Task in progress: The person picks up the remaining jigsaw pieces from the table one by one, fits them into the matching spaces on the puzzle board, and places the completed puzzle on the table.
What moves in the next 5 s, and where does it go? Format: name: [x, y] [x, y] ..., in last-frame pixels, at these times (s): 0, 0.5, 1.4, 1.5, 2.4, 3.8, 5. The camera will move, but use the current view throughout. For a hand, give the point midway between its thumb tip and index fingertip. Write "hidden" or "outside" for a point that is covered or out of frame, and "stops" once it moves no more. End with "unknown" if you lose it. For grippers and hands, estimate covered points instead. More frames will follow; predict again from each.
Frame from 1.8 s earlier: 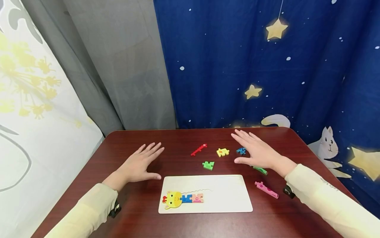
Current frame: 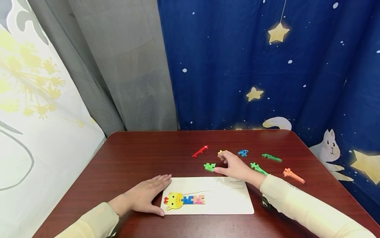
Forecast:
right hand: [213, 163] [211, 167] [210, 169] [209, 169] [210, 169] [215, 165] [214, 171]

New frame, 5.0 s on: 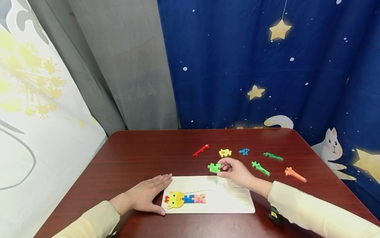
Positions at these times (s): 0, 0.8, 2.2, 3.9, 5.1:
light green square jigsaw piece: [214, 168] [212, 181] [210, 196] stops
right hand: [215, 170] [212, 184] [211, 198] stops

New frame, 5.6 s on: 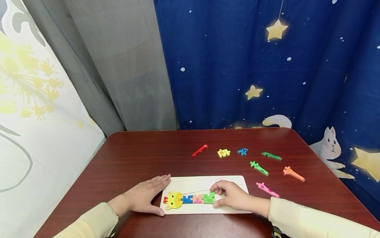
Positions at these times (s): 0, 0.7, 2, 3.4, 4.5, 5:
right hand: [208, 200] [209, 192] [207, 161] [205, 141] [202, 145] [202, 147]

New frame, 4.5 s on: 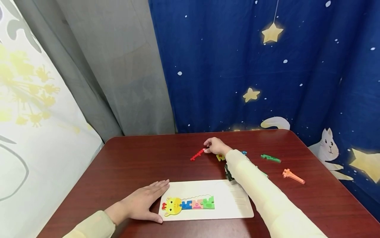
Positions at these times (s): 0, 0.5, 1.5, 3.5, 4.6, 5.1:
long red jigsaw piece: [198, 154] [199, 154] [199, 154] [199, 140] [200, 144] [200, 149]
right hand: [201, 149] [201, 150] [200, 152] [203, 141] [205, 146] [206, 151]

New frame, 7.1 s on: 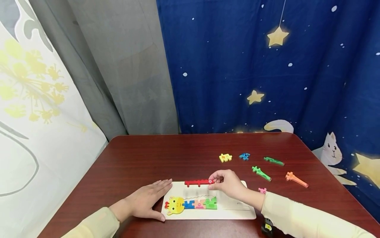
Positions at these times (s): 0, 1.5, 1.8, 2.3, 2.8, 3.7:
long red jigsaw piece: [200, 182] [199, 194] stops
right hand: [205, 186] [205, 197] [205, 198] stops

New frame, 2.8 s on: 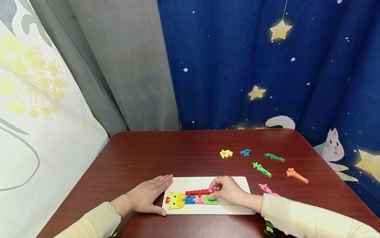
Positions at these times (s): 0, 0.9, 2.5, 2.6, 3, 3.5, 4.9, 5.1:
right hand: [206, 195] [205, 197] [206, 196] [206, 196] [206, 196] [206, 194] [218, 161] [222, 158]

